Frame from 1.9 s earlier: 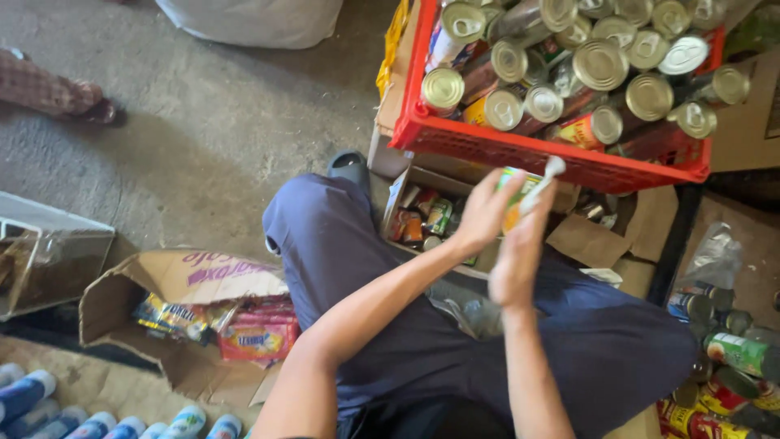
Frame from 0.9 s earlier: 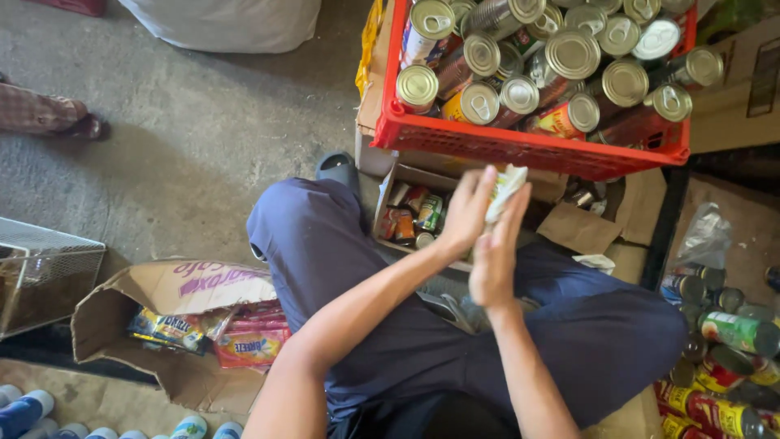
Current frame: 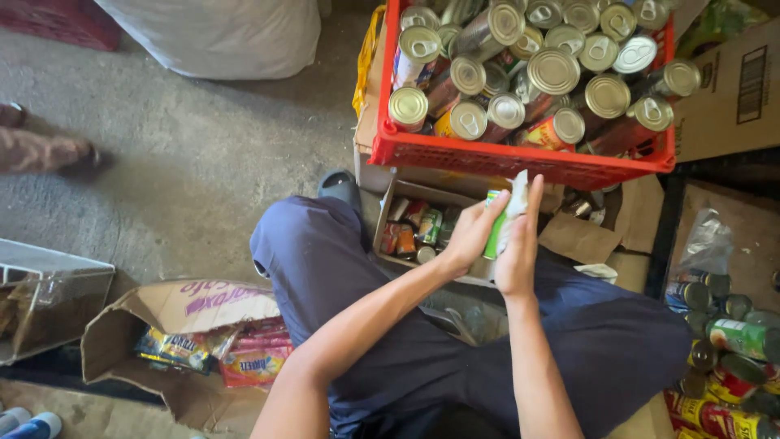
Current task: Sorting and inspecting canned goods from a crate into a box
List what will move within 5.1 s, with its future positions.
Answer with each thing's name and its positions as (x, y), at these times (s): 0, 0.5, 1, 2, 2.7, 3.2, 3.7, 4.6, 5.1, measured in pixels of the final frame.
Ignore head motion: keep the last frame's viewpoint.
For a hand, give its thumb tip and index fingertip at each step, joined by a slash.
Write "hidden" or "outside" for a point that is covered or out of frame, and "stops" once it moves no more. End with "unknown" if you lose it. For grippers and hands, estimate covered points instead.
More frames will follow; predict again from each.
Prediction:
white wiping cloth: (517, 201) (504, 190) (508, 189) (563, 223) (523, 234) (528, 255) (543, 257) (505, 236) (503, 239)
green-label tuna can: (495, 223) (485, 217) (488, 212) (505, 219) (498, 222) (501, 230) (505, 229) (473, 204) (476, 203)
left hand: (509, 191)/(513, 217) (487, 182)/(499, 198) (482, 182)/(493, 211) (518, 247)/(514, 199) (493, 233)/(509, 200) (493, 240)/(512, 211) (506, 242)/(514, 207) (470, 174)/(474, 200) (479, 176)/(476, 204)
right hand: (521, 220)/(535, 182) (501, 219)/(523, 178) (506, 216)/(529, 184) (570, 209)/(573, 197) (513, 235)/(507, 232) (516, 244)/(513, 242) (534, 237)/(537, 231) (505, 222)/(506, 225) (491, 226)/(493, 228)

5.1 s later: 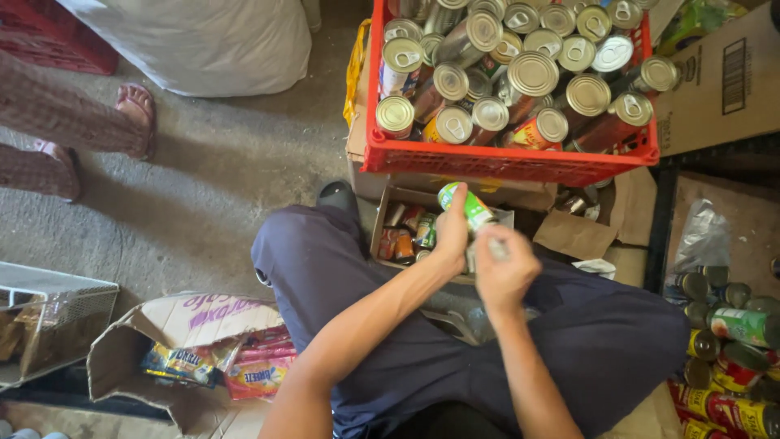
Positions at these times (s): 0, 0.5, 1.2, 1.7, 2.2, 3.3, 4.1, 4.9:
white wiping cloth: (495, 241) (490, 250) (496, 243) (481, 288) (530, 244) (458, 259) (437, 259) (498, 167)
green-label tuna can: (468, 207) (466, 208) (466, 212) (477, 225) (565, 216) hidden hidden hidden
green-label tuna can: (425, 230) (425, 230) (425, 230) (425, 230) (425, 230) (425, 230) (428, 241) (473, 217)
left hand: (468, 181)/(469, 209) (474, 180)/(468, 207) (472, 186)/(466, 211) (502, 221)/(471, 220) (503, 250)/(479, 242) (410, 243)/(396, 233) (426, 236)/(406, 228) (471, 167)/(483, 178)
right hand: (482, 230)/(484, 231) (476, 236)/(482, 237) (485, 232)/(488, 232) (479, 248)/(478, 241) (576, 222)/(552, 225) (448, 260)/(452, 254) (427, 274)/(440, 228) (480, 217)/(479, 183)

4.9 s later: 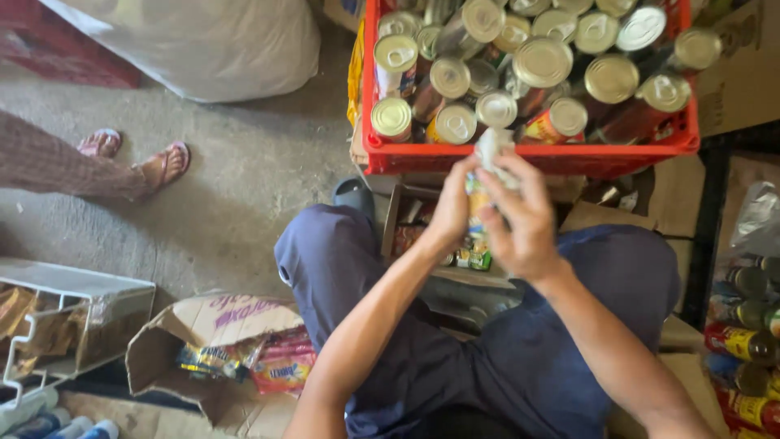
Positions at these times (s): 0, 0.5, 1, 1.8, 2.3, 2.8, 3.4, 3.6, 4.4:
white wiping cloth: (494, 152) (477, 147) (493, 181) (488, 167) (467, 184) (480, 178) (478, 171) (492, 157) (492, 135)
green-label tuna can: (479, 205) (460, 201) (453, 204) (467, 196) (452, 200) (462, 214) (458, 189) (473, 201) (473, 193)
left hand: (472, 153)/(487, 163) (459, 158)/(474, 158) (466, 160)/(476, 168) (450, 151)/(471, 182) (446, 148)/(465, 169) (461, 145)/(483, 168) (430, 145)/(456, 162) (487, 173)/(484, 173) (442, 155)/(469, 184)
right hand: (477, 207)/(475, 171) (458, 252)/(476, 159) (443, 307)/(457, 206) (464, 269)/(483, 186) (437, 294)/(454, 213) (487, 263)/(470, 198) (459, 271)/(477, 183) (478, 265)/(481, 196) (470, 224)/(490, 161)

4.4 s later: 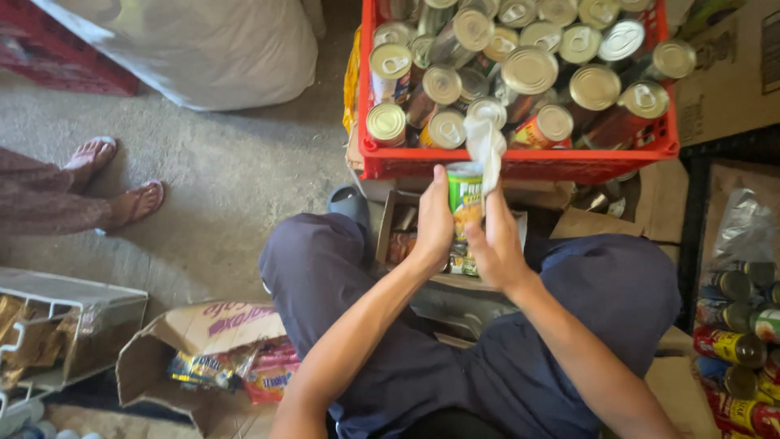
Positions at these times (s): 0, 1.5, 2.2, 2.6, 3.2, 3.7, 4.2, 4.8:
white wiping cloth: (486, 144) (523, 198) (516, 215) (501, 209) (509, 221) (544, 215) (483, 235) (481, 234)
green-label tuna can: (467, 200) (479, 204) (481, 215) (480, 218) (485, 223) (473, 212) (459, 207) (450, 203)
left hand: (438, 162)/(463, 191) (487, 229)/(486, 173) (476, 231)/(490, 190) (490, 234)/(492, 193) (483, 238)/(498, 199) (480, 186)/(487, 201) (444, 176)/(458, 199) (448, 175)/(453, 196)
right hand: (463, 229)/(484, 169) (524, 206)/(533, 196) (507, 210)/(505, 206) (504, 221)/(497, 212) (501, 213)/(507, 217) (548, 214)/(555, 208) (482, 237)/(487, 239) (475, 230)/(487, 232)

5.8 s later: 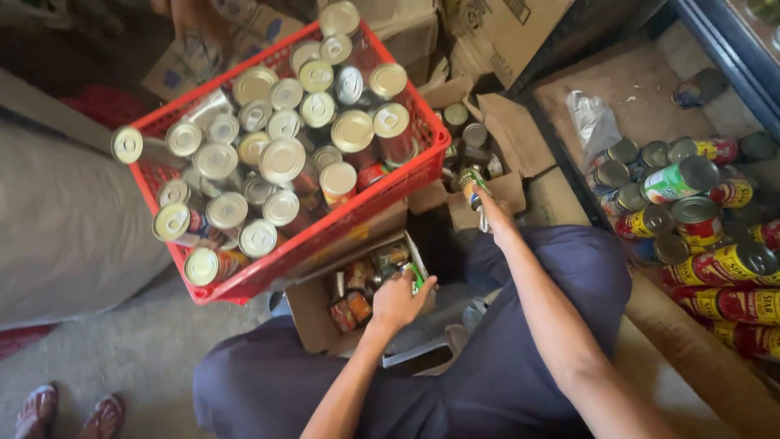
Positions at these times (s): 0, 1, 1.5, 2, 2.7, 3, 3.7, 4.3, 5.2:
white wiping cloth: (483, 217) (476, 228) (483, 223) (479, 217) (355, 260) (317, 289) (346, 308) (339, 317) (335, 321)
small orange-label can: (360, 306) (360, 306) hidden hidden (343, 305) (313, 304) (316, 317) (333, 306) (329, 309)
left hand: (433, 281)/(412, 285) (363, 296)/(356, 299) (362, 310)/(362, 309) (385, 320)/(371, 315) (338, 282)/(344, 250) (315, 277)/(315, 246) (314, 283)/(339, 283) (320, 286)/(348, 280) (316, 284)/(345, 288)
right hand: (474, 187)/(479, 206) (469, 200)/(465, 211) (475, 202)/(472, 211) (482, 193)/(465, 200) (365, 270)/(359, 263) (326, 355)/(311, 310) (363, 377)/(345, 322) (356, 388)/(338, 327) (350, 389)/(334, 334)

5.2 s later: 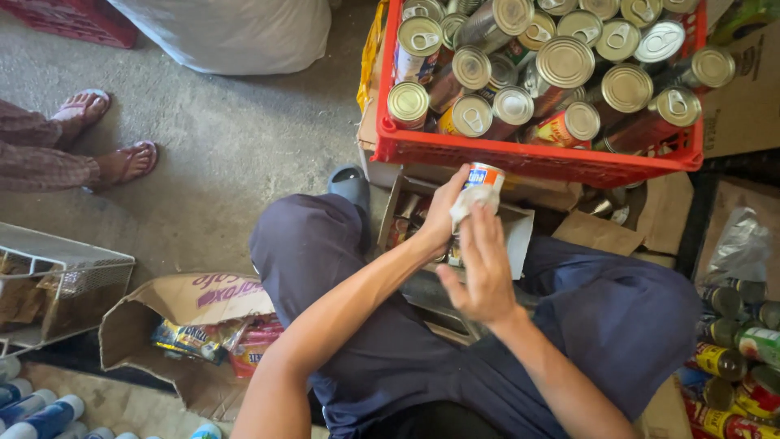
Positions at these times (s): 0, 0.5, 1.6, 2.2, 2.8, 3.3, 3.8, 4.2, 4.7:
white wiping cloth: (473, 204) (489, 207) (505, 235) (512, 220) (492, 238) (509, 205) (494, 225) (549, 205) (511, 248)
small orange-label can: (481, 189) (484, 193) (489, 214) (484, 217) (479, 217) (477, 216) (472, 216) (491, 214) (484, 221)
left hand: (469, 162)/(480, 185) (480, 167)/(490, 191) (489, 183)/(496, 195) (492, 180)/(488, 208) (489, 181)/(488, 205) (479, 171)/(493, 205) (471, 171)/(487, 202) (517, 246)/(500, 220) (480, 236)/(485, 207)
right hand: (440, 266)/(462, 213) (475, 231)/(480, 215) (486, 220)/(494, 228) (503, 211)/(505, 216) (480, 223)/(485, 232) (504, 199)/(508, 203) (485, 222)/(487, 229) (549, 200)/(552, 201) (495, 233)/(496, 224)

